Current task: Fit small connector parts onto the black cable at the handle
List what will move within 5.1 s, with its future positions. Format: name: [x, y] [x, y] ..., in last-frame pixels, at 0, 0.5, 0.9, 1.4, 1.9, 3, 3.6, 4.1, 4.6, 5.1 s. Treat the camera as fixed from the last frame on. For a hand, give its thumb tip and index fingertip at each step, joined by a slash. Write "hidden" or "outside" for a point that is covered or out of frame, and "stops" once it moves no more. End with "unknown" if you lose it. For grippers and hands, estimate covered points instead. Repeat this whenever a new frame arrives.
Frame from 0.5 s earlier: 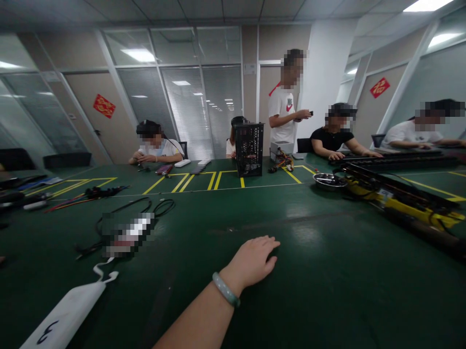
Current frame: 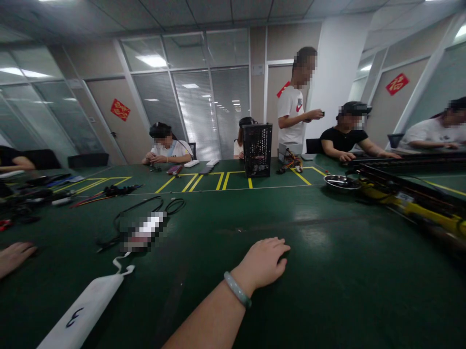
dark cylindrical tool handle with black cable: hidden [325, 245] [229, 249] [231, 250] [236, 257] [238, 250] stops
left hand: [288, 261]/[293, 248] [294, 253]/[292, 230] [265, 230]/[267, 230] [279, 247]/[271, 236] [282, 260]/[281, 249] [278, 251]/[281, 248] [279, 253]/[282, 249] [282, 247]/[282, 249] [282, 252]/[281, 249] [281, 252]/[286, 250]

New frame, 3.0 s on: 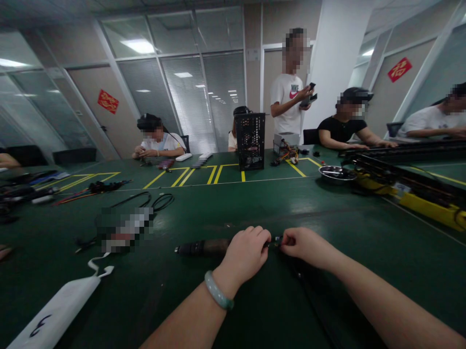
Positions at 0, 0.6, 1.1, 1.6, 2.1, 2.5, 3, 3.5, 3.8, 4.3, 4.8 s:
right hand: [282, 248]/[284, 249] [277, 250]/[277, 252] [279, 251]/[277, 253] [280, 251]/[279, 252] [281, 252]/[277, 251] stops

